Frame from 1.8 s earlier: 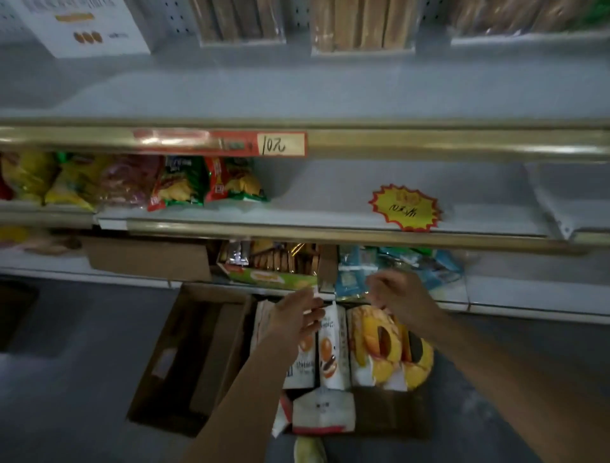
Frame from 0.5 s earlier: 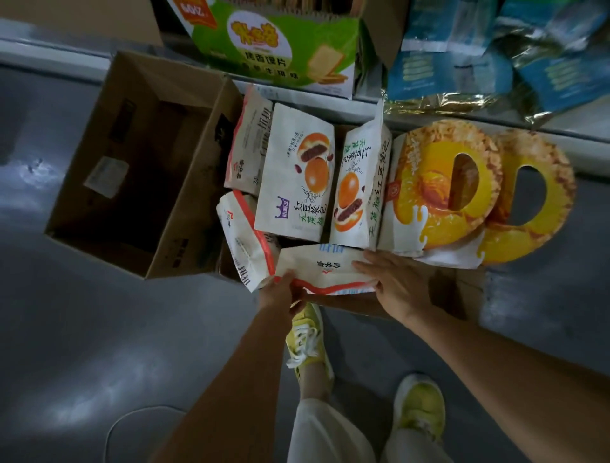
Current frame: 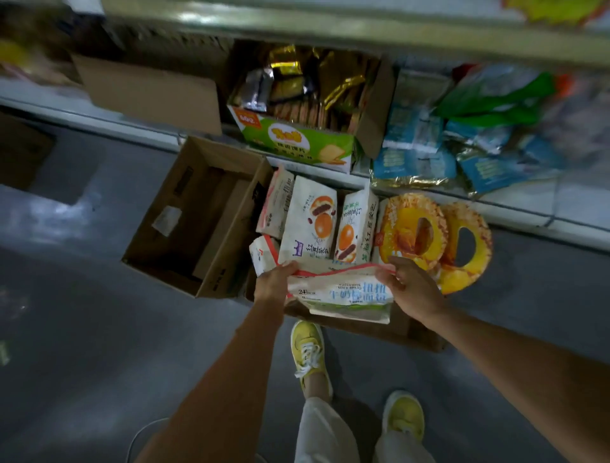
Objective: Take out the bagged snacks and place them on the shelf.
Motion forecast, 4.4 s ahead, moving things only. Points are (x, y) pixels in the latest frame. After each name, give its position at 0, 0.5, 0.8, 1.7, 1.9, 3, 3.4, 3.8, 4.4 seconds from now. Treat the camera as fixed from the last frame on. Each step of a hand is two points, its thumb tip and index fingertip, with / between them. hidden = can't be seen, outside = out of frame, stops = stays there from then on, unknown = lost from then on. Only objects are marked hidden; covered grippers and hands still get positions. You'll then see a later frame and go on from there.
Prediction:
milk stick bread bag with green band: (340, 292) (453, 187) hidden hidden hidden hidden hidden hidden hidden
left hand: (297, 266)/(291, 272) (318, 67)/(330, 114) unknown
right hand: (374, 267)/(373, 274) (535, 84)/(521, 151) unknown

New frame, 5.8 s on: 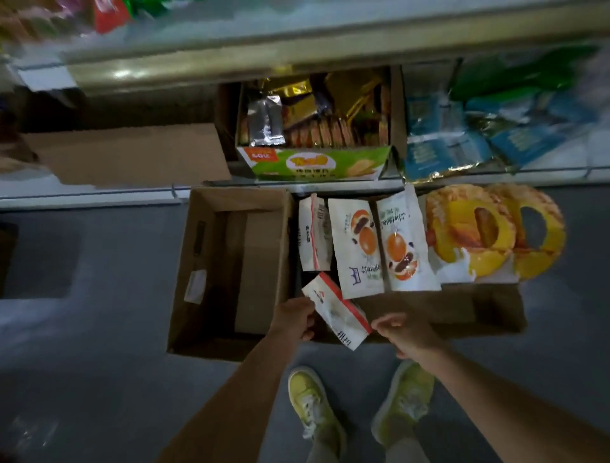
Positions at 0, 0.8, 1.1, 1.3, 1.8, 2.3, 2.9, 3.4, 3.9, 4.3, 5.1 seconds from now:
chocolate stick bread bag: (337, 310) (336, 317) (352, 317) (354, 309) hidden hidden hidden hidden hidden hidden hidden
left hand: (312, 308)/(318, 308) (309, 300)/(308, 300) (311, 297)/(311, 293) (300, 275)/(300, 273) unknown
right hand: (377, 325)/(373, 328) (360, 344)/(362, 344) (392, 318)/(393, 327) (408, 284)/(412, 294) unknown

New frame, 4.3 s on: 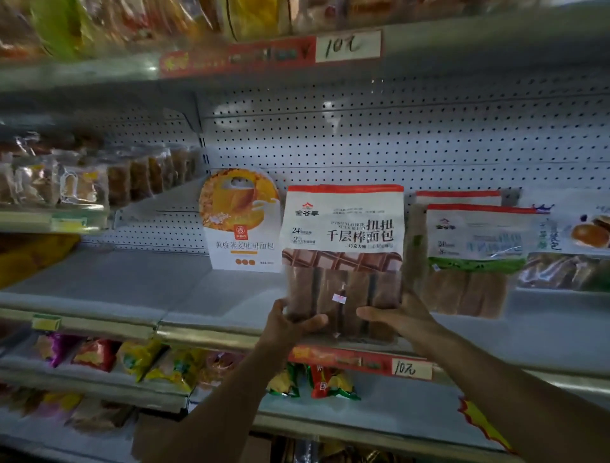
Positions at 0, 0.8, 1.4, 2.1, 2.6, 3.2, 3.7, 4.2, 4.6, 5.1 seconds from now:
chocolate stick bread bag: (343, 263) (343, 250) (337, 245) (334, 250) stops
left hand: (327, 325)/(303, 308) (332, 289)/(309, 279) (326, 284)/(305, 277) (311, 310)/(309, 303) (349, 455)/(355, 451) outside outside outside outside outside
right hand: (357, 315)/(365, 294) (351, 295)/(357, 284) (349, 300)/(365, 276) (378, 321)/(375, 323) (410, 446)/(404, 455) outside outside outside outside outside

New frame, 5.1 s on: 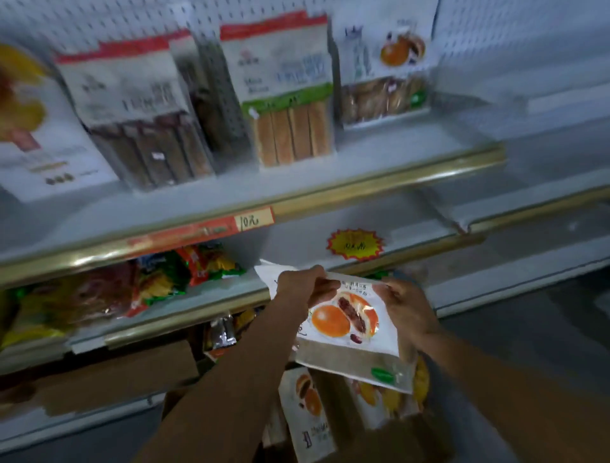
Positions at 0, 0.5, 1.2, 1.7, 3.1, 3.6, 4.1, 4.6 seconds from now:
white red bean bun bag: (343, 327) (322, 222) (355, 152) (349, 154) (394, 86) (384, 91) (380, 88) (382, 82)
left hand: (325, 275)/(326, 279) (145, 175)/(175, 207) (233, 143)/(240, 151) (248, 131)/(252, 135) (358, 76)/(363, 75) (357, 88)/(351, 89) (373, 85)/(360, 85) (395, 104)/(389, 102)
right hand: (375, 285)/(374, 292) (390, 102)/(373, 135) (436, 20)/(423, 48) (444, 31)/(441, 76) (452, 22)/(447, 37) (447, 48)/(440, 43) (449, 51)/(450, 39) (445, 51)/(440, 53)

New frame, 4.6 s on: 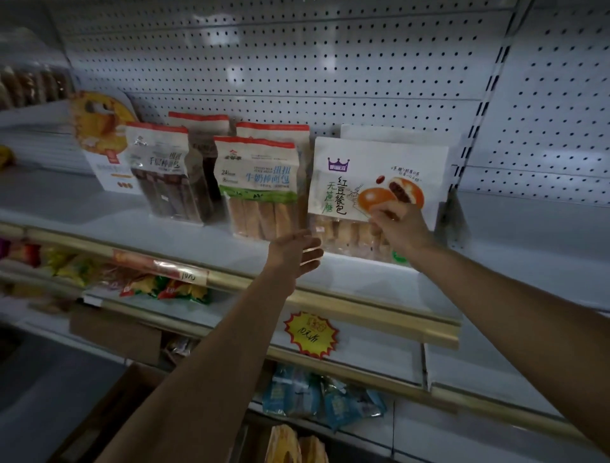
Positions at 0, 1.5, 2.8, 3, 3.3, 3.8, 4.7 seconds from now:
white red bean bun bag: hidden (196, 449) outside (189, 449) (163, 422) outside (7, 335)
left hand: (311, 241)/(313, 235) outside (211, 426)/(210, 421) (204, 416)/(208, 412) (166, 382)/(171, 375) (43, 317)/(50, 329) outside/(16, 213)
right hand: (375, 212)/(368, 212) outside (231, 442)/(235, 459) outside/(219, 432) (222, 429)/(224, 393) (206, 388)/(228, 336) (194, 181)/(187, 201)

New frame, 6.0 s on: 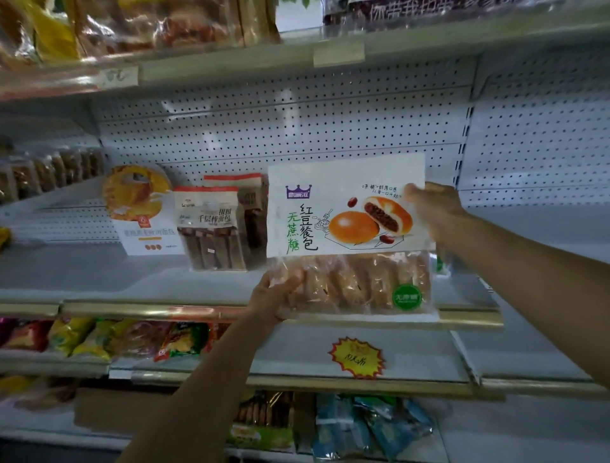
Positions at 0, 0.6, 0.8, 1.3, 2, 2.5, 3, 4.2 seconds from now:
white red bean bun bag: (350, 237) (399, 244) (402, 243) (408, 251) (413, 249) (435, 252) (435, 252) hidden
left hand: (306, 275)/(299, 270) (383, 275)/(376, 267) (394, 274)/(394, 272) (397, 282)/(389, 275) (410, 285)/(391, 268) (344, 285)/(355, 292) (323, 447)/(329, 455) outside
right hand: (407, 184)/(407, 190) (452, 196)/(455, 200) (454, 198)/(457, 200) (466, 210)/(464, 208) (467, 218)/(480, 212) (406, 263)/(399, 258) (367, 419)/(368, 428) outside

